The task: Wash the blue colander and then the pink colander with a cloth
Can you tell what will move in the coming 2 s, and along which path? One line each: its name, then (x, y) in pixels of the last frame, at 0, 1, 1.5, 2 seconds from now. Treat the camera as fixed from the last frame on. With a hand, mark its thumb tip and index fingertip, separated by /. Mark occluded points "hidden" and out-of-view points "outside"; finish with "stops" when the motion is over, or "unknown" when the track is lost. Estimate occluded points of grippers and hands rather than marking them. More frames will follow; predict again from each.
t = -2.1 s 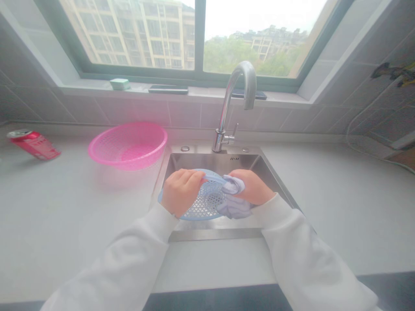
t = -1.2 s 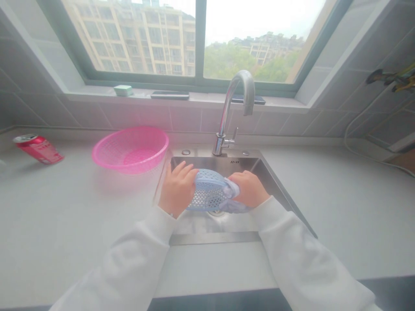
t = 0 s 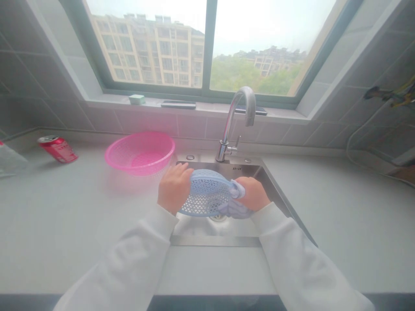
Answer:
blue plastic colander: (206, 194) (199, 173) (201, 173) (203, 172)
left hand: (187, 180)/(194, 170) (167, 164)/(168, 166) unknown
right hand: (231, 192)/(233, 189) (235, 187)/(238, 189) (243, 180)/(240, 176) (240, 185)/(239, 184)

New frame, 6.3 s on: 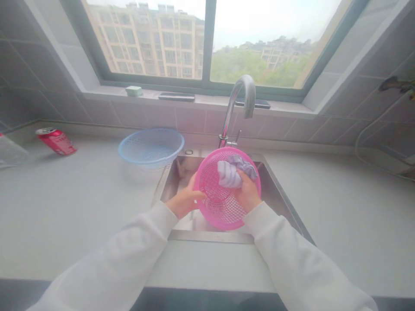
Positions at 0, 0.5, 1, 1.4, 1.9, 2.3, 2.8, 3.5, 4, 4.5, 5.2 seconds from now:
striped lavender cloth: (233, 172) (211, 188) (226, 172) (207, 175) (216, 182) (213, 208) (228, 174) (218, 194) (220, 216) (217, 205) (214, 192)
right hand: (236, 169)/(234, 165) (208, 198)/(201, 181) (226, 173)/(232, 163) (205, 196)/(199, 173) (210, 184)/(221, 170) (205, 203)/(204, 184) (233, 170)/(230, 167) (217, 199)/(217, 176) (220, 209)/(208, 202) unknown

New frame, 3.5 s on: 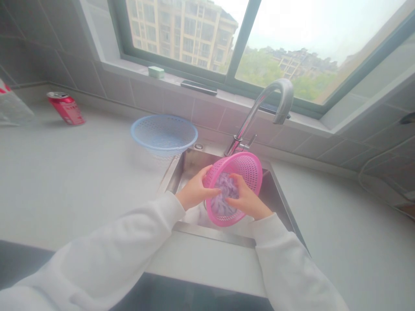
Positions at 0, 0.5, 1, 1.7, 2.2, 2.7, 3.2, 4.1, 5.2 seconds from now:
pink plastic colander: (233, 188) (233, 193) (240, 190) (236, 185) (241, 195) (240, 187) stops
striped lavender cloth: (224, 194) (223, 216) (222, 205) (221, 191) (230, 199) (224, 188) (222, 191) hidden (218, 181)
right hand: (224, 199)/(226, 176) (224, 208)/(213, 199) unknown

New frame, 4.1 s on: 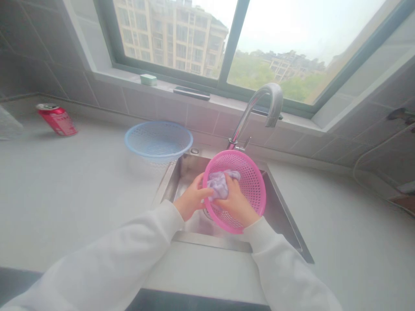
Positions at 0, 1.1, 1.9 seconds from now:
striped lavender cloth: hidden (215, 185) (220, 192)

